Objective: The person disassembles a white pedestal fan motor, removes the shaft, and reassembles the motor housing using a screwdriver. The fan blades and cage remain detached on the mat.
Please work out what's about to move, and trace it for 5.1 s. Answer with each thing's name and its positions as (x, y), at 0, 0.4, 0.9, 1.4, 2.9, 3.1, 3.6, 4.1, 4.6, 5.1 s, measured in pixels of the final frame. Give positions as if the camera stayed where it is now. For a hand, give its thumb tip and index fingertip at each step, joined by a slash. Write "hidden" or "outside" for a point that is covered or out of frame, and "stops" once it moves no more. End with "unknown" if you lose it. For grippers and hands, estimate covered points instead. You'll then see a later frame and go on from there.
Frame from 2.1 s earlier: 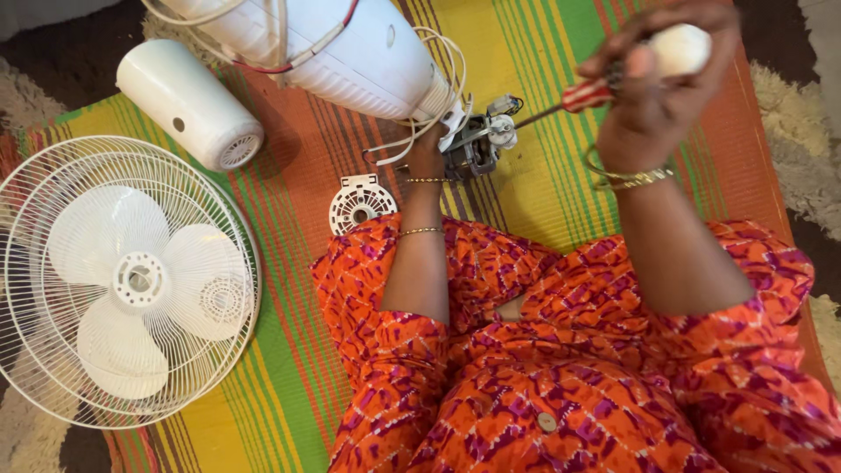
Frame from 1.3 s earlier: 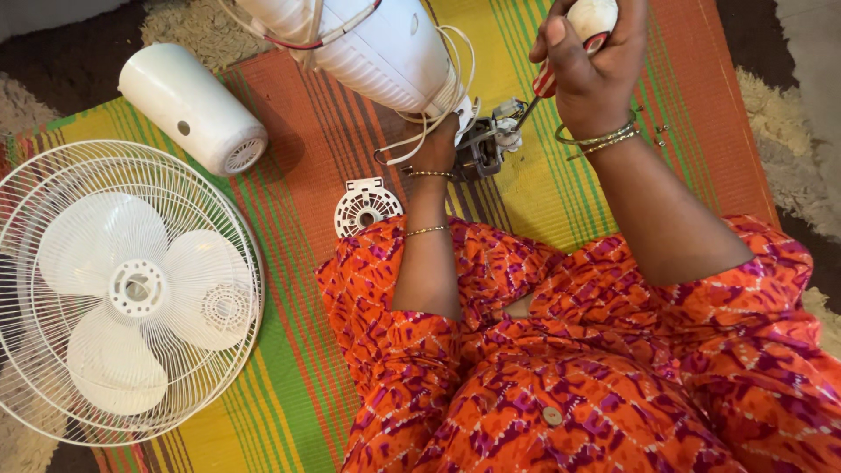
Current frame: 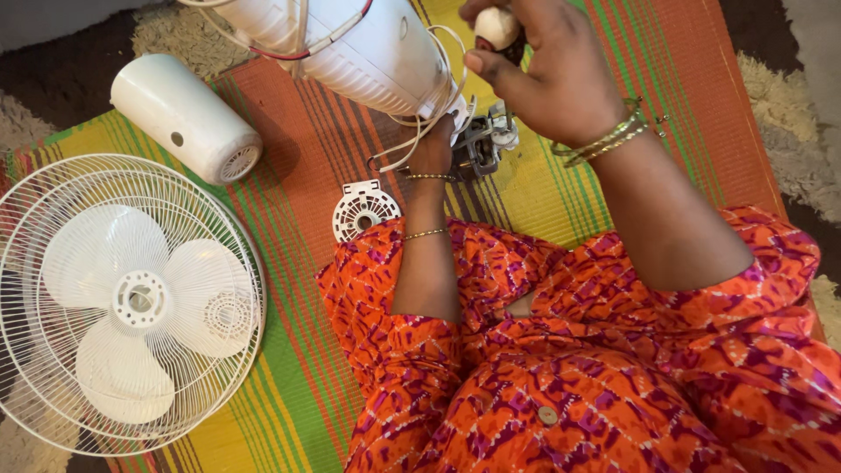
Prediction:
red-handled screwdriver: (502, 55) (522, 55) (536, 54) (521, 51) (525, 45) (545, 83) (555, 90) (573, 69) (579, 70) (564, 32)
left hand: (450, 114)/(445, 102) (454, 115)/(449, 110) (448, 120)/(445, 122) (447, 120)/(446, 116) (458, 128)/(455, 121) (455, 131)/(460, 121) (458, 118)/(457, 109) (451, 119)/(451, 121) (452, 117)/(452, 118) (448, 109)/(442, 102)
right hand: (469, 61)/(480, 16) (486, 30)/outside (506, 10)/outside (472, 58)/(476, 3) (467, 52)/(474, 56) (487, 76)/(489, 90) (516, 51)/(514, 62) (556, 28)/(541, 34) (535, 18)/(521, 29) outside

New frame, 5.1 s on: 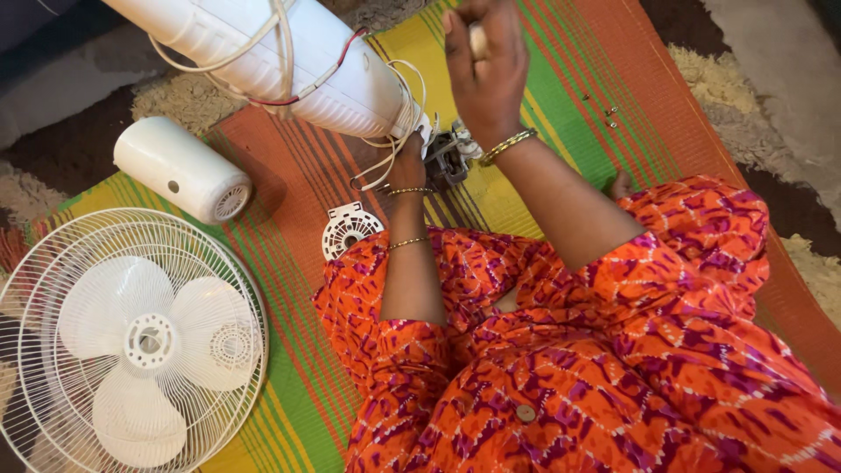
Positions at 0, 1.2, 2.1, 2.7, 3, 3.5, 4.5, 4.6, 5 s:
red-handled screwdriver: (478, 50) (617, 67) (622, 31) stops
fan motor with white stand: (386, 110) (401, 99) (383, 112) (371, 145) (361, 203) stops
left hand: (418, 130)/(411, 125) (417, 129)/(390, 119) (420, 133)/(415, 136) (411, 140)/(402, 138) (378, 159)/(380, 149) (324, 187)/(333, 164) (533, 386)/(518, 381) (566, 408)/(534, 398) (612, 406)/(568, 424)
right hand: (450, 14)/(462, 12) (677, 74)/(647, 71) (524, 110)/(527, 99) (494, 138)/(499, 129) (505, 150)/(512, 147) (513, 184)/(518, 174) (497, 130)/(492, 116) (510, 142)/(503, 129) (682, 304)/(600, 280)

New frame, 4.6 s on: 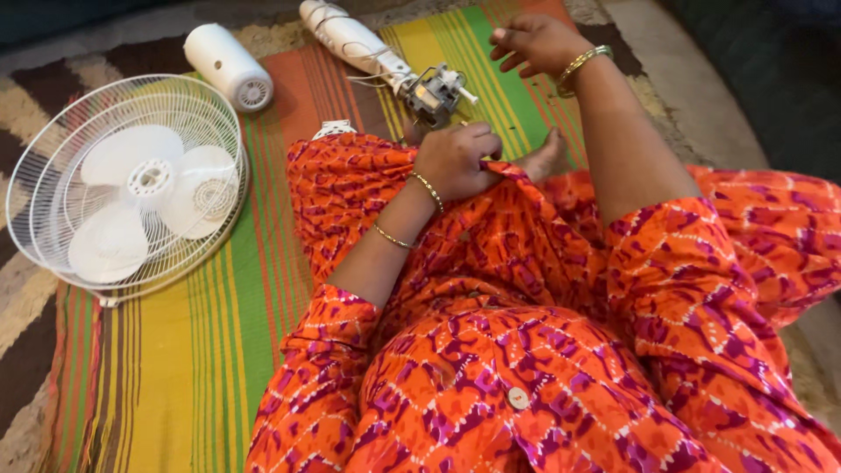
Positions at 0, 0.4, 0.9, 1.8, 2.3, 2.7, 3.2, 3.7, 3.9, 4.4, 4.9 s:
fan motor with white stand: (390, 66) (390, 66) (390, 66) (390, 66) (454, 33) (443, 10) outside outside outside (431, 6) (435, 25)
white power cord with plug: (364, 79) (364, 79) (364, 79) (364, 79) (364, 79) (364, 79) (416, 31) (400, 42) (387, 40) (350, 88) (343, 89)
left hand: (506, 169)/(488, 160) (528, 79)/(507, 77) (568, 136)/(547, 114) (474, 205)/(469, 204) (464, 136)/(461, 135) (449, 99)/(439, 102) (452, 84)/(448, 86) (421, 61)/(427, 66) (375, 56)/(388, 62) (351, 92)/(354, 88) (440, 147)/(435, 151)
right hand: (500, 32)/(497, 44) (566, 57)/(536, 107) (673, 58)/(668, 45) (505, 118)/(510, 113) (503, 113)/(512, 103) (507, 97)/(508, 108) (496, 97)/(498, 113) (490, 97)/(495, 112) (490, 99)/(495, 113) (490, 101)/(497, 114) (490, 106)/(500, 113)

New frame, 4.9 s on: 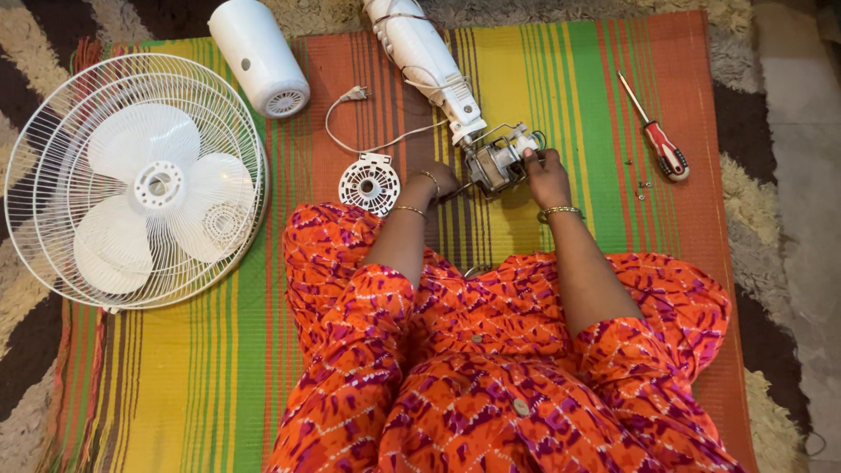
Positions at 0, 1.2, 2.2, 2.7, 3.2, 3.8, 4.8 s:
fan motor with white stand: (457, 102) (432, 77) (437, 69) (447, 65) (456, 31) (462, 8) (471, 4)
left hand: (455, 186)/(449, 185) (451, 150)/(448, 136) (469, 140)/(464, 129) (488, 145)/(484, 129) (490, 148)/(490, 137) (496, 157)/(483, 142) (494, 161)/(477, 147)
right hand: (528, 151)/(539, 156) (478, 205)/(474, 210) (489, 199)/(490, 200) (483, 196)/(486, 204) (535, 133)/(541, 128) (514, 109)/(526, 99) (503, 124)/(522, 123)

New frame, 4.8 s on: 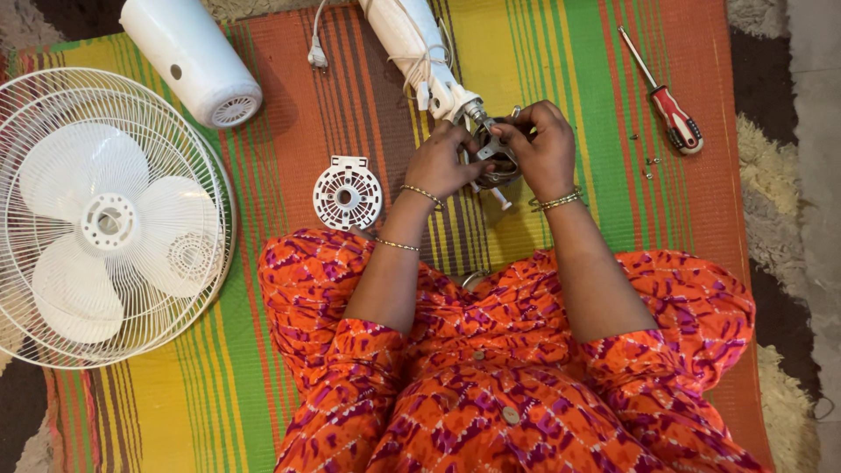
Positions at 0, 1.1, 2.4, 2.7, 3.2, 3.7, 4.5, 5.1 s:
fan motor with white stand: (442, 89) (441, 90) (443, 94) (444, 95) (446, 96) (444, 95) (447, 96) (456, 100)
right hand: (495, 129)/(517, 126) (511, 116)/(533, 144) (548, 103)/(507, 118) (539, 131)/(543, 141) (529, 149)/(531, 144) stops

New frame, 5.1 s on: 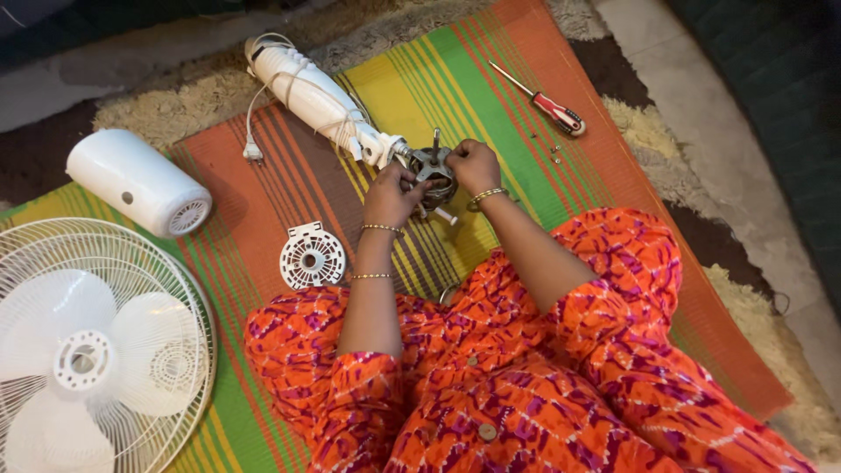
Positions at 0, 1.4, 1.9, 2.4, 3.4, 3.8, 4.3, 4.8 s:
fan motor with white stand: (371, 142) (362, 133) (360, 134) (353, 144) (351, 151) (350, 147) (330, 143) (336, 144)
round white slotted motor cover: (311, 258) (311, 258) (311, 258) (311, 258) (292, 256) (310, 197) (386, 163) (390, 163)
left hand: (428, 185)/(409, 182) (415, 180)/(398, 182) (416, 181)/(397, 183) (409, 191)/(385, 176) (337, 268)/(284, 226) (346, 203)/(268, 168) (434, 195)/(376, 127) (432, 198)/(376, 125)
right hand: (449, 160)/(454, 158) (454, 133)/(447, 146) (458, 127)/(458, 134) (425, 152)/(420, 139) (420, 157)/(414, 147) (416, 158)/(414, 146) (398, 188)/(395, 168) (410, 182)/(407, 167)

